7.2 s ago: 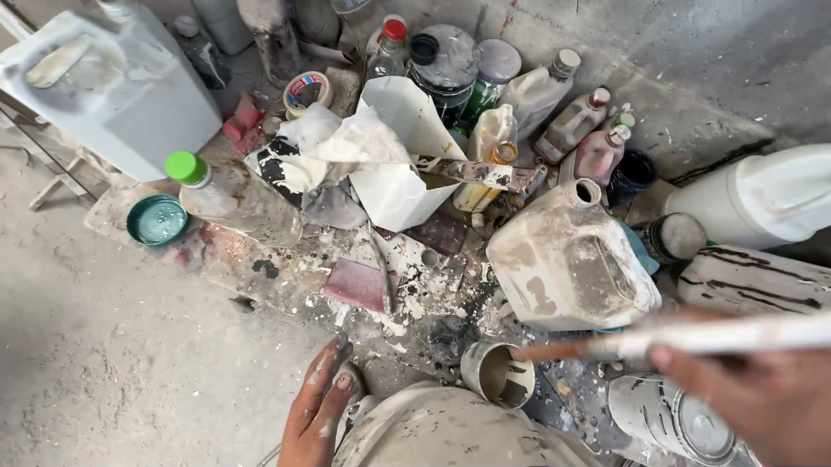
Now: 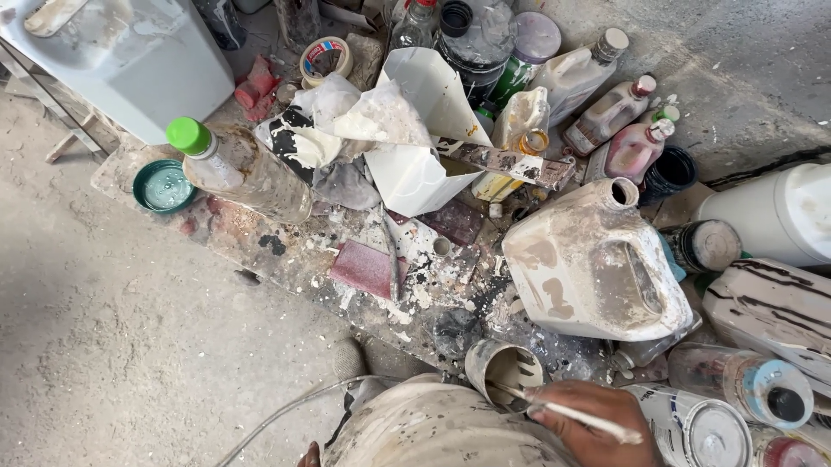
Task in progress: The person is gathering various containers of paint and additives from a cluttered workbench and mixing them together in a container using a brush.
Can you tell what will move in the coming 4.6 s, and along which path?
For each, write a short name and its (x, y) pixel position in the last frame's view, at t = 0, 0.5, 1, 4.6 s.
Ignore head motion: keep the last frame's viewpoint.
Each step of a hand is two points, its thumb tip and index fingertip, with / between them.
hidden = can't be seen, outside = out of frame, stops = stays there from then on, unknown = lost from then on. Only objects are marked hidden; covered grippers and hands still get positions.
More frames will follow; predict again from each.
white-handled paintbrush: (569, 413) (578, 410) (586, 410) (490, 238)
right hand: (535, 415)/(529, 395) (537, 415)/(530, 399) (542, 407)/(536, 391) (493, 235)/(484, 234)

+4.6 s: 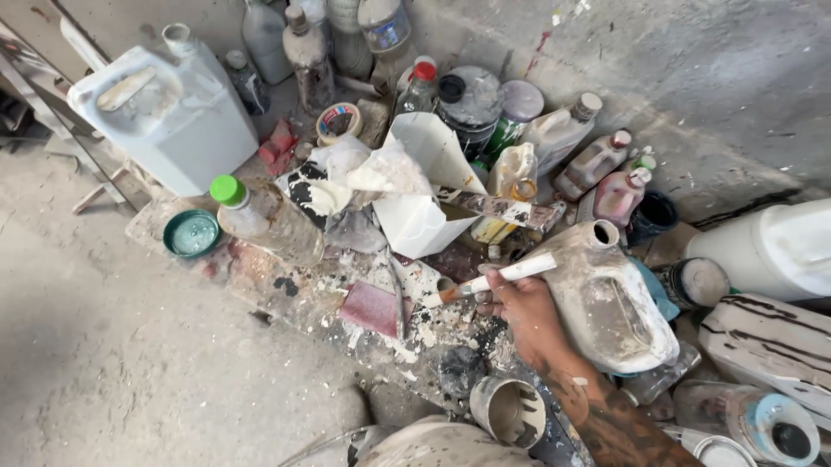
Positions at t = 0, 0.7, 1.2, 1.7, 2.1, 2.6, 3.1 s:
round gray can lid: (461, 370) (457, 385) (490, 351) (620, 414) (518, 420) stops
right hand: (494, 276)/(485, 275) (435, 392)/(456, 353) (490, 383)/(469, 327) (655, 390)/(619, 375) (504, 438)/(517, 389) (499, 425)/(515, 384) (505, 432)/(507, 388)

